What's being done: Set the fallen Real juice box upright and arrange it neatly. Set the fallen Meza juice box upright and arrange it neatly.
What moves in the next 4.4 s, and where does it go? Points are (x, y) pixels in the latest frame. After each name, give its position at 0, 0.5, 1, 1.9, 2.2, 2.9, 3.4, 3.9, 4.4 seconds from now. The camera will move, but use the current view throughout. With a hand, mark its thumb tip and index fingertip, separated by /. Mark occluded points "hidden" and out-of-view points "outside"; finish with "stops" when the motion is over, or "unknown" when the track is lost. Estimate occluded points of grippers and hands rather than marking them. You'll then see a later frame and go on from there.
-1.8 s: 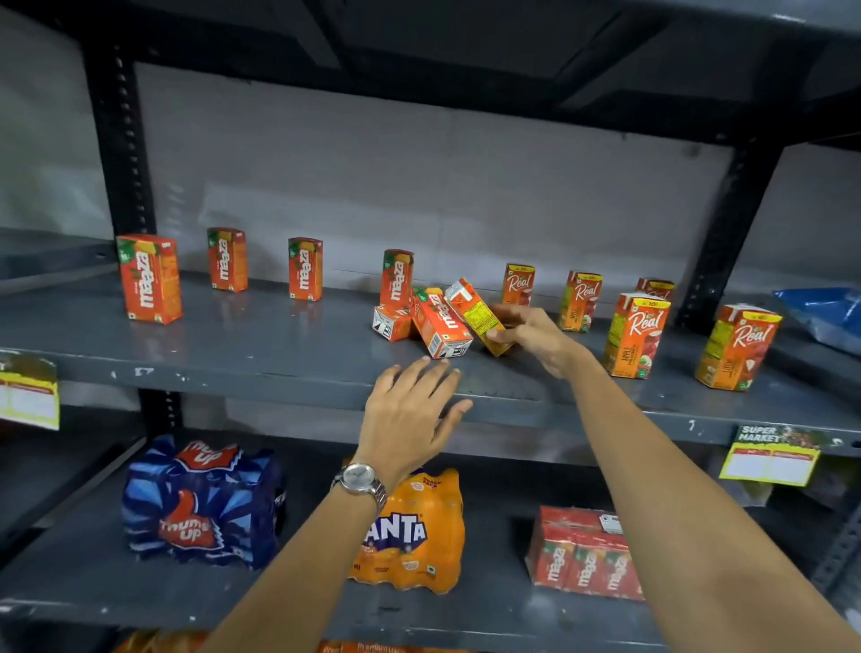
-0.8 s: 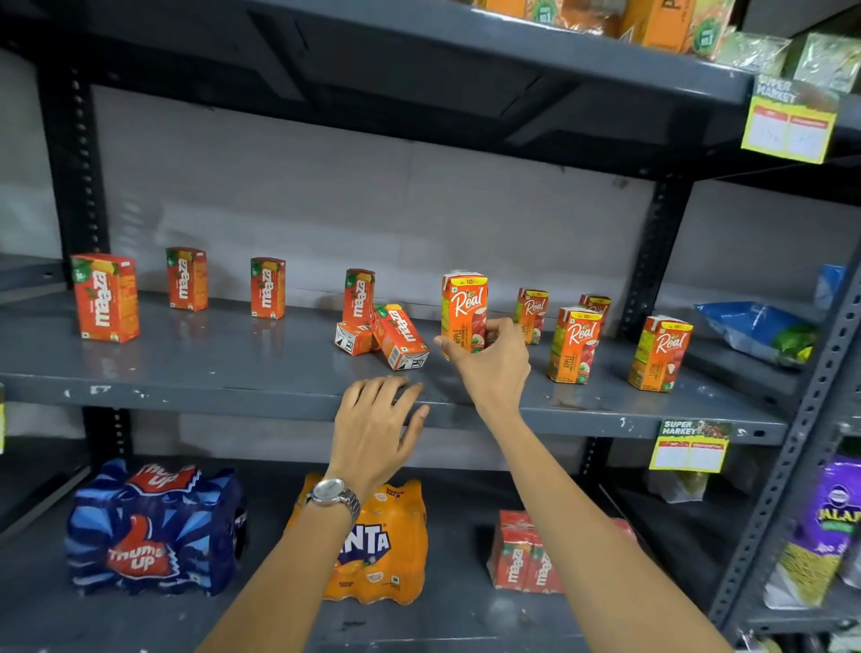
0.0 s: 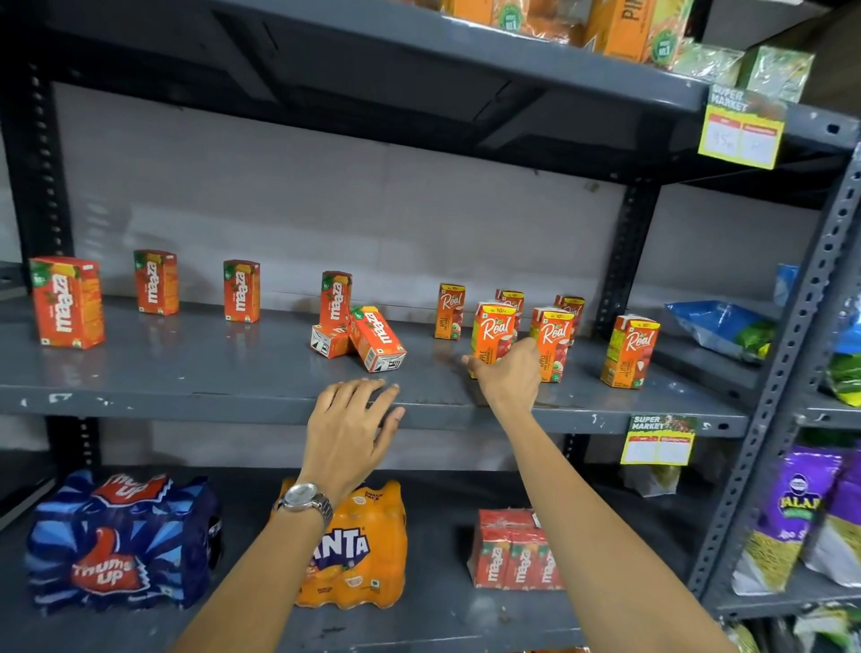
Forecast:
red-orange Maaza juice box: (375, 338) (375, 338) (367, 339) (385, 315) (380, 314) (211, 308) stops
red-orange Maaza juice box: (330, 341) (330, 341) (330, 341) (330, 341) (330, 341) (330, 341) (330, 341) (335, 335) (370, 319)
left hand: (397, 405)/(387, 393) (386, 399)/(376, 382) (352, 399)/(343, 387) (352, 405)/(342, 389) (347, 397)/(341, 382) (164, 389)/(167, 374) (213, 379)/(216, 361) (329, 394)/(327, 383) (352, 407)/(346, 387)
right hand: (466, 354)/(516, 343) (465, 338)/(513, 325) (394, 347)/(388, 342) (394, 344)/(403, 324) (384, 341)/(393, 322) (214, 340)/(235, 320) (251, 320)/(277, 295) (346, 328)/(374, 322) (390, 304)/(395, 284)

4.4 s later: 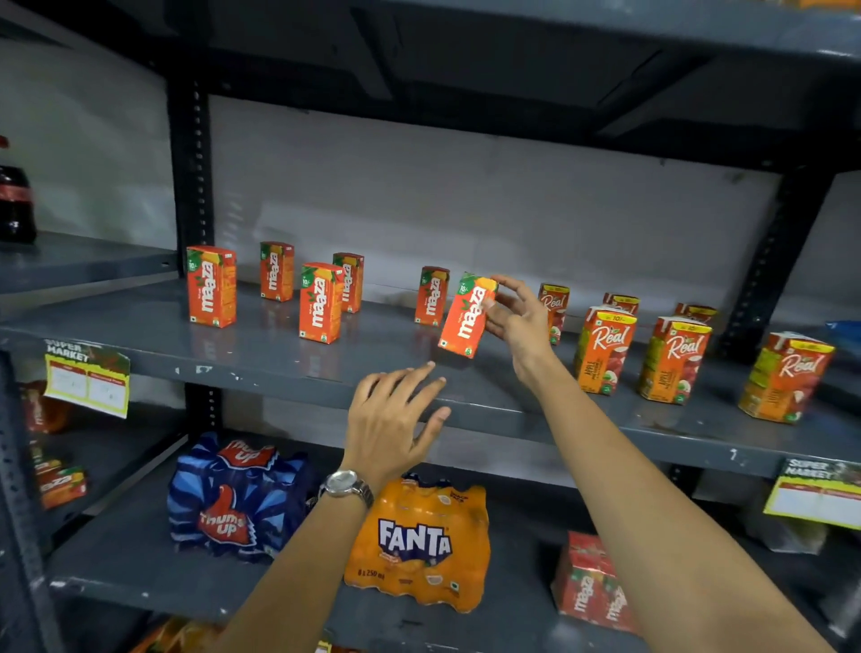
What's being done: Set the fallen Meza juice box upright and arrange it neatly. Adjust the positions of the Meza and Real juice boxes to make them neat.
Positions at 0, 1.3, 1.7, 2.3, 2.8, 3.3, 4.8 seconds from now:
orange Real juice box: (604, 350) (604, 350) (604, 350) (604, 350) (604, 350) (604, 350) (593, 328)
red-orange Maaza juice box: (467, 315) (438, 310) (410, 314) stops
left hand: (443, 402)/(437, 382) (410, 390)/(406, 370) (386, 392)/(384, 373) (313, 274)/(277, 246) (315, 334)/(304, 291) (315, 330)/(305, 290) (507, 305)/(499, 281)
right hand: (484, 300)/(490, 280) (456, 286)/(460, 273) (427, 293)/(430, 279) (415, 330)/(439, 313) (418, 337)/(432, 318) (419, 341)/(431, 322) (583, 342)/(609, 323)

